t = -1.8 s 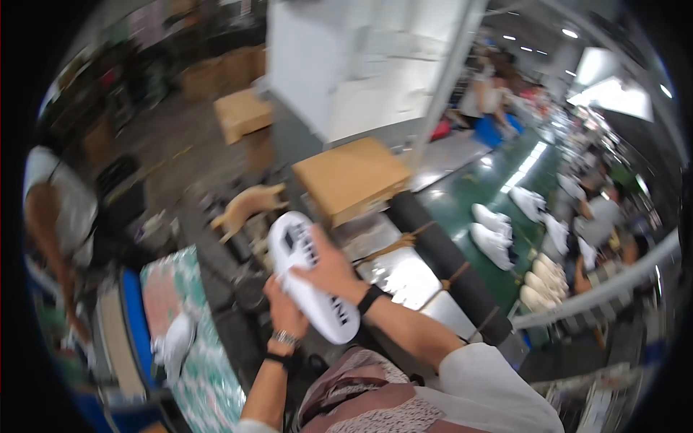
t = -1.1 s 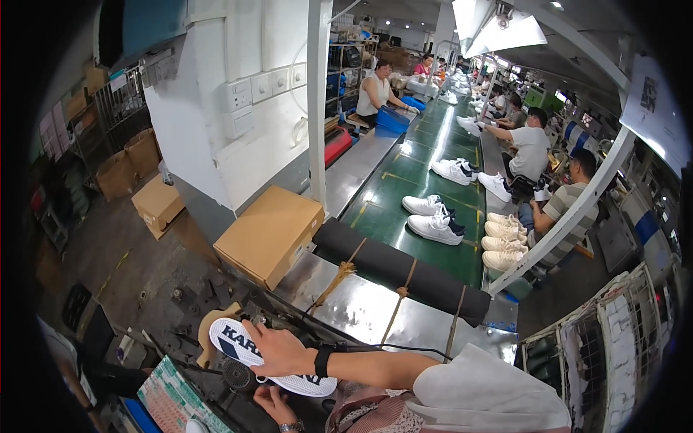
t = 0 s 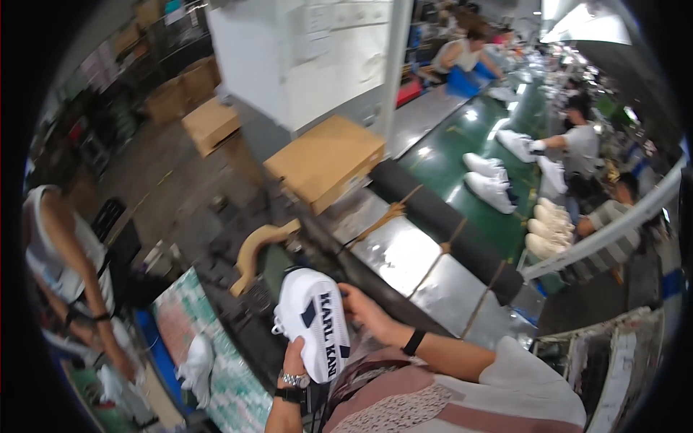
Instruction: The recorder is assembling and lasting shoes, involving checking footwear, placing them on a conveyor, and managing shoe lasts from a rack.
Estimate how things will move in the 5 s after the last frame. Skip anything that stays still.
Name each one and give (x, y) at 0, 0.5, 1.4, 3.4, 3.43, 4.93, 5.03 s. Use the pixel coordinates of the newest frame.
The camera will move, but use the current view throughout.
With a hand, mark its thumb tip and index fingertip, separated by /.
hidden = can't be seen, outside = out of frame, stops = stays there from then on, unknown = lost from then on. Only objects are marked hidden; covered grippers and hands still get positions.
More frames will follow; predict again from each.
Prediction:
white sneaker with navy lining: (315, 323) (314, 388) (393, 274) (403, 233) stops
white sneaker with navy lining: (197, 368) (197, 368) (197, 368) (347, 327) (357, 324) (292, 284) (296, 284)
green shoe last: (276, 267) (266, 300) (466, 294) (471, 303) stops
green shoe last: hidden hidden hidden (287, 334) (303, 324) hidden hidden
left hand: (295, 340)/(309, 329) (304, 397)/(304, 397) (396, 293)/(373, 264) (310, 349)/(299, 355) (331, 341)/(317, 348) (290, 293)/(311, 275) (315, 294)/(334, 273)
right hand: (345, 293)/(335, 287) (271, 293)/(261, 292) (477, 281)/(491, 257) (374, 300)/(359, 315) (371, 297)/(350, 315) (283, 304)/(268, 254) (283, 305)/(270, 254)

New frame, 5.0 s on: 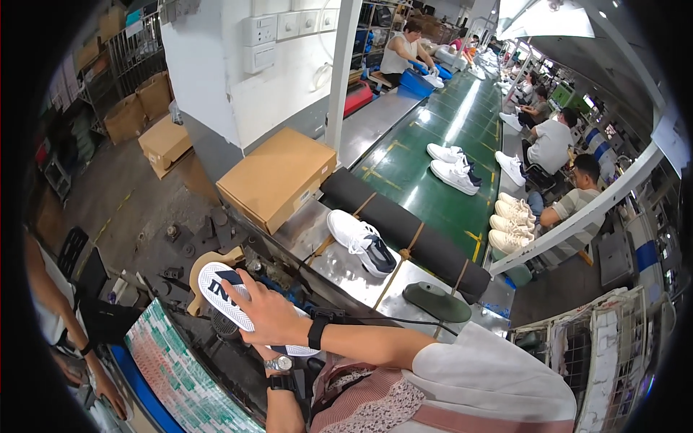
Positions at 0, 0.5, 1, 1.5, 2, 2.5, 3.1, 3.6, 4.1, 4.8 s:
white sneaker with navy lining: (361, 242) (361, 242) (361, 242) (361, 242) (361, 242) (363, 241) (416, 212) (427, 211) (441, 195) (446, 196)
white sneaker with navy lining: (256, 309) (255, 315) (267, 374) (304, 360) (348, 280) (351, 274) (404, 259) (420, 236) (432, 216) (439, 214)
green shoe last: hidden hidden (222, 304) (314, 260) (425, 317) (441, 305) (466, 284) (493, 258) (446, 307) (441, 332)
left hand: (278, 315)/(294, 291) (227, 333)/(241, 310) (246, 385)/(260, 369) (299, 375)/(280, 362) (346, 287)/(354, 253) (340, 268)/(358, 258) (384, 251)/(394, 227) (406, 230)/(415, 207) (431, 209)/(448, 194) (429, 309)/(422, 302)
right hand: (247, 330)/(226, 280) (248, 336)/(231, 291) (238, 300)/(222, 311) (335, 297)/(353, 236) (452, 305)/(459, 289) (425, 288)/(429, 274) (432, 240)/(445, 217) (449, 240)/(459, 229) (410, 297)/(421, 285) (428, 332)/(430, 350)

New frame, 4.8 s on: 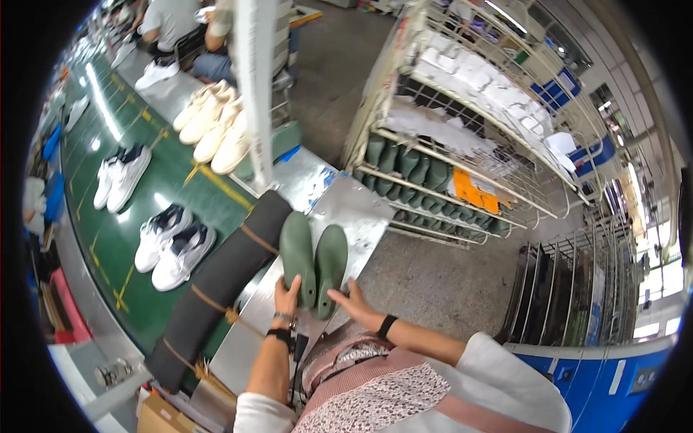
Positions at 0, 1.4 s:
left hand: (299, 277)/(288, 275) (451, 228)/(446, 218)
right hand: (330, 292)/(348, 277) (450, 185)/(449, 184)

